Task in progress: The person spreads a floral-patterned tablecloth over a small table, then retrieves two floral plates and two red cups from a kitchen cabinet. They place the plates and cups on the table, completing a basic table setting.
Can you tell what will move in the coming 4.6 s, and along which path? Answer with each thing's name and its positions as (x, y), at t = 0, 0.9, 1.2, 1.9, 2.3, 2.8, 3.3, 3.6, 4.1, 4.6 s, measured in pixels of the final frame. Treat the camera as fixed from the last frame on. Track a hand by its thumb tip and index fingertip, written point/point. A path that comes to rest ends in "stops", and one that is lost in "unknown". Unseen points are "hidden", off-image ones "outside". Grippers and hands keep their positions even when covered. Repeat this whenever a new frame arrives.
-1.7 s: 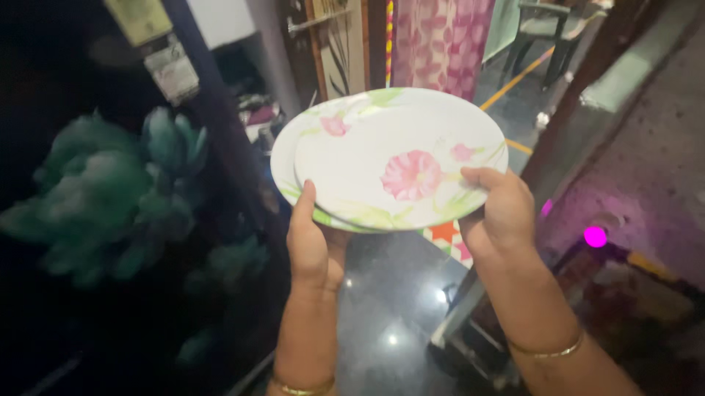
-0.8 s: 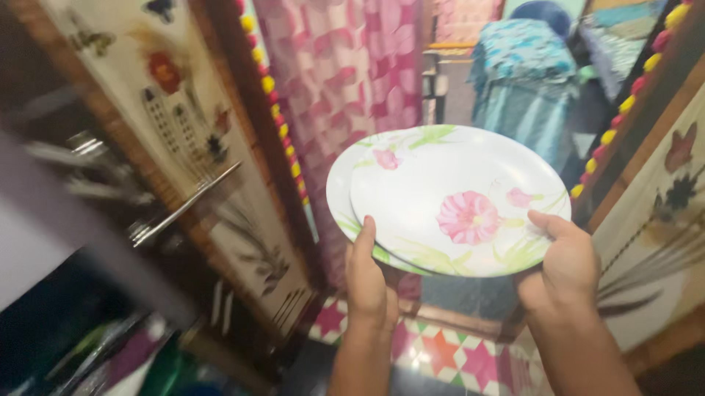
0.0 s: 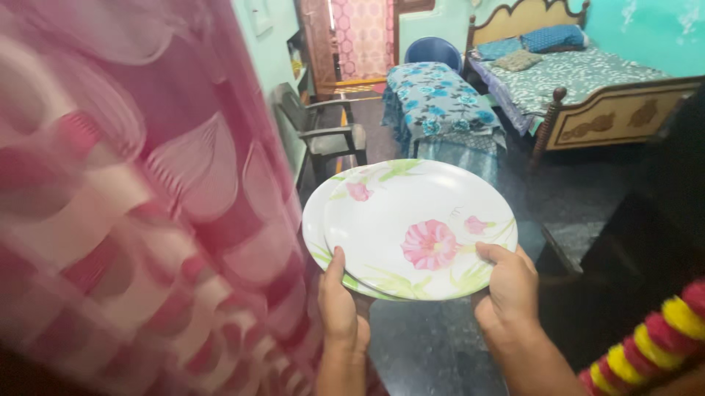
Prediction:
white floral plate: (420, 230) (459, 72) (467, 54) (498, 40) (499, 34) (460, 42) (432, 73) (433, 92) (437, 101) (436, 84)
white floral plate: (399, 232) (451, 56) (461, 40) (494, 29) (496, 26) (460, 39) (434, 72) (438, 93) (442, 99) (439, 102)
left hand: (336, 249)/(347, 235) (421, 77)/(417, 77) (435, 53)/(432, 54) (471, 48)/(464, 50) (478, 46)/(469, 50) (446, 60)/(438, 63) (435, 88)/(428, 93) (447, 102)/(443, 109) (454, 105)/(452, 110) (449, 86)/(446, 88)
right hand: (481, 241)/(480, 217) (491, 73)/(490, 68) (493, 59)/(493, 56) (521, 37)/(518, 37) (521, 30)/(515, 31) (483, 31)/(479, 34) (448, 60)/(444, 63) (442, 79)/(436, 81) (441, 91)/(436, 93) (443, 77)/(438, 80)

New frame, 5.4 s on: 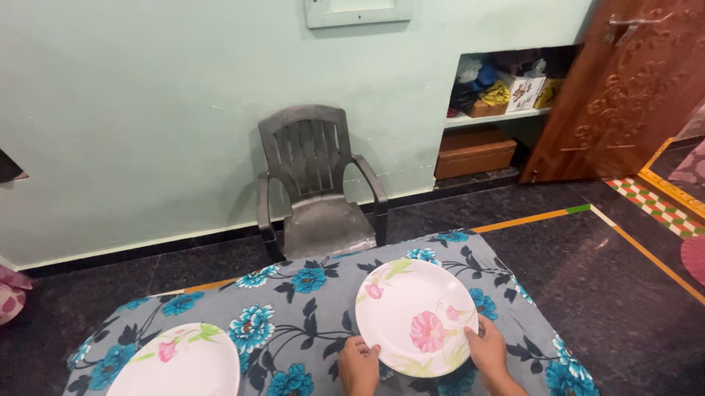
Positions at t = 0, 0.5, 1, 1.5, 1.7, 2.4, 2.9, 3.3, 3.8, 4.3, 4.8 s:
white floral plate: (176, 369) (176, 369) (176, 369) outside (191, 395) (233, 367) (222, 369) (213, 350) (213, 350) (213, 350) hidden
left hand: (378, 348)/(365, 342) (388, 344)/(374, 335) (370, 344)/(353, 334) outside outside (166, 393)/(171, 394) outside outside/(132, 389) outside outside outside
right hand: (466, 327)/(472, 315) (471, 325)/(482, 306) (456, 324)/(472, 303) (255, 366)/(255, 343) (231, 365)/(228, 346) (273, 357)/(274, 337) (260, 362)/(264, 340) (217, 385)/(221, 360) outside/(40, 380) outside outside

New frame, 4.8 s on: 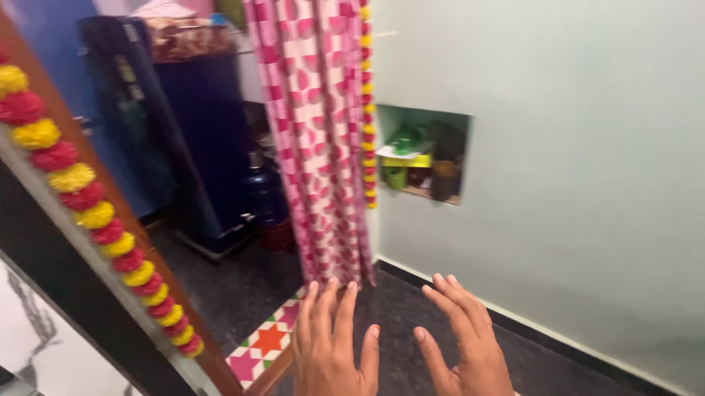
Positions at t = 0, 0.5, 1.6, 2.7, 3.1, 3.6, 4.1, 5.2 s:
left hand: (373, 329)/(349, 285) (244, 200)/(221, 179) (149, 144)/(129, 135) outside outside outside outside outside
right hand: (419, 332)/(428, 292) (268, 199)/(265, 172) (153, 124)/(144, 115) outside outside outside outside outside

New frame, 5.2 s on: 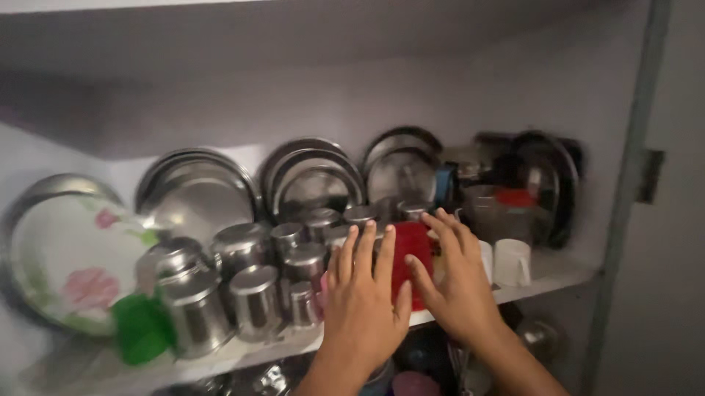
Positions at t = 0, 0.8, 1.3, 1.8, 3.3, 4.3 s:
red plastic cup: (412, 257) (407, 265) outside hidden outside outside
red plastic cup: hidden hidden (434, 373) outside hidden outside
brown cabinet door with white inside: (674, 209) (674, 209) (674, 209) (674, 209) outside (515, 208)
left hand: (407, 286)/(385, 229) (371, 325)/(344, 250) outside/(399, 331) outside unknown
right hand: (412, 263)/(430, 219) (377, 277)/(419, 250) outside/(609, 373) unknown

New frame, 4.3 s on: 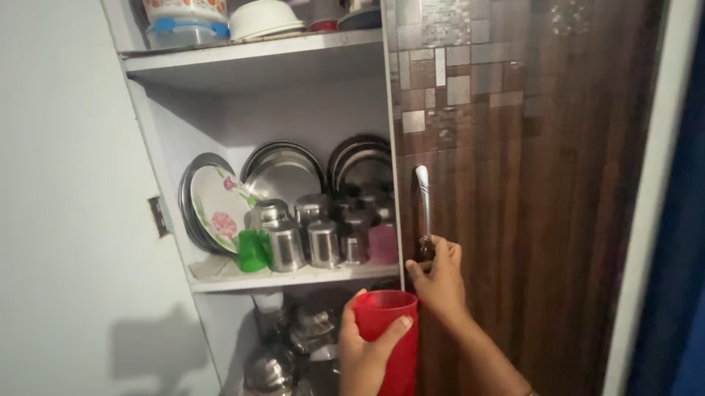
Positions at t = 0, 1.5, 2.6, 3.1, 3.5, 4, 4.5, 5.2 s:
red plastic cup: (387, 319) outside outside (443, 280) (424, 291) outside outside hidden
red plastic cup: (391, 358) outside outside (438, 310) (417, 321) outside outside hidden
brown cabinet door with white inside: (523, 187) hidden (479, 197) (479, 197) (479, 197) (479, 197) (479, 197) hidden
brown cabinet door with white inside: (77, 209) outside (179, 240) (282, 190) (263, 203) (312, 208) hidden hidden
left hand: (406, 321)/(370, 288) outside outside/(182, 373) (395, 267)/(374, 250) (383, 278)/(357, 247) outside/(458, 373) unknown
right hand: (410, 263)/(427, 240) outside/(48, 344) outside/(320, 358) (422, 276)/(474, 252) (405, 289)/(459, 263) outside/(521, 385) unknown

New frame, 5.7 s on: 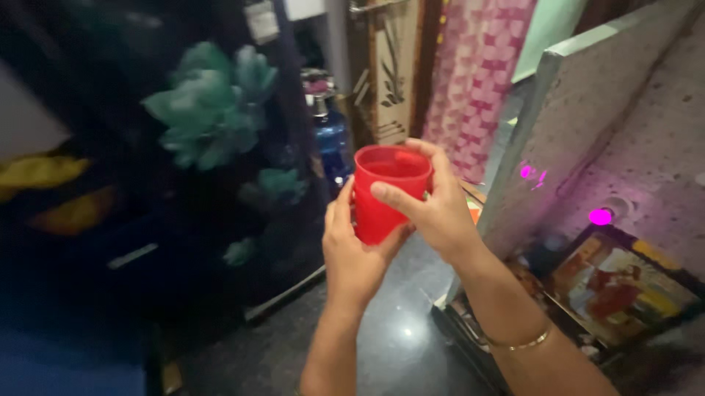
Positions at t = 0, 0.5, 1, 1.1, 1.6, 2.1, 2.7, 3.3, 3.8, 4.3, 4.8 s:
red plastic cup: (391, 183) (404, 32) outside outside outside outside outside outside outside outside outside
red plastic cup: (382, 216) (393, 61) (414, 7) (432, 3) outside outside outside outside outside outside outside
left hand: (415, 226)/(353, 175) (412, 71)/(375, 40) (424, 17)/outside (440, 11)/outside outside outside outside outside outside outside outside
right hand: (379, 188)/(407, 140) (399, 26)/(419, 7) outside outside outside outside outside outside outside outside outside

